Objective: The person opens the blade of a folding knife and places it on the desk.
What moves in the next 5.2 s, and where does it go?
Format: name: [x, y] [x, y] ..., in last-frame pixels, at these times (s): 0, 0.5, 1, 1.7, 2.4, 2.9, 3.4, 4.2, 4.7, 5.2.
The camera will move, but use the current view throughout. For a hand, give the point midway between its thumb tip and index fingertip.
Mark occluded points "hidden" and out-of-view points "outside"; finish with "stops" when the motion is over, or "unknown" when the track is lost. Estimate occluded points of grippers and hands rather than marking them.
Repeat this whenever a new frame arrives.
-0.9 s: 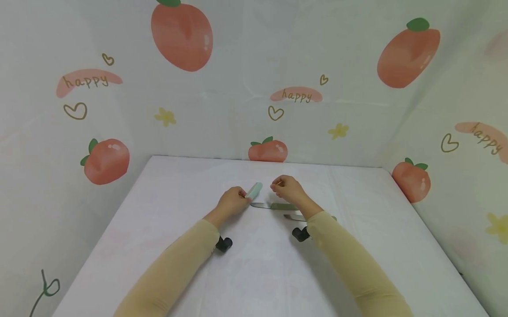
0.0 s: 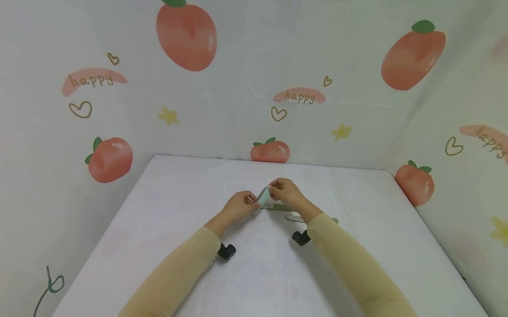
mint green folding knife: [264, 196] [260, 205] [260, 210] [258, 211] [259, 212] stops
left hand: [256, 205] [256, 206] [257, 203] [256, 203] [254, 202] [251, 202] [246, 197] [246, 201] [246, 206] [243, 205]
right hand: [266, 189] [263, 193] [259, 196] [259, 198] [262, 199] [266, 200] [272, 201] stops

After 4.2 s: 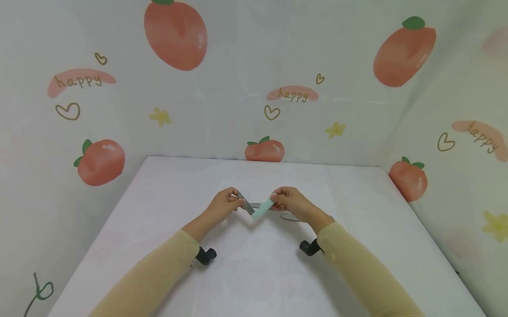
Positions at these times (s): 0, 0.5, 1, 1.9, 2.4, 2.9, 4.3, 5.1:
mint green folding knife: [259, 211] [259, 214] [258, 213] [255, 194] [254, 189] [253, 194] [248, 210] [245, 215]
left hand: [240, 201] [240, 206] [237, 205] [232, 193] [231, 191] [231, 196] [221, 211] [218, 220]
right hand: [269, 199] [266, 203] [268, 201] [273, 188] [273, 186] [272, 191] [269, 210] [266, 217]

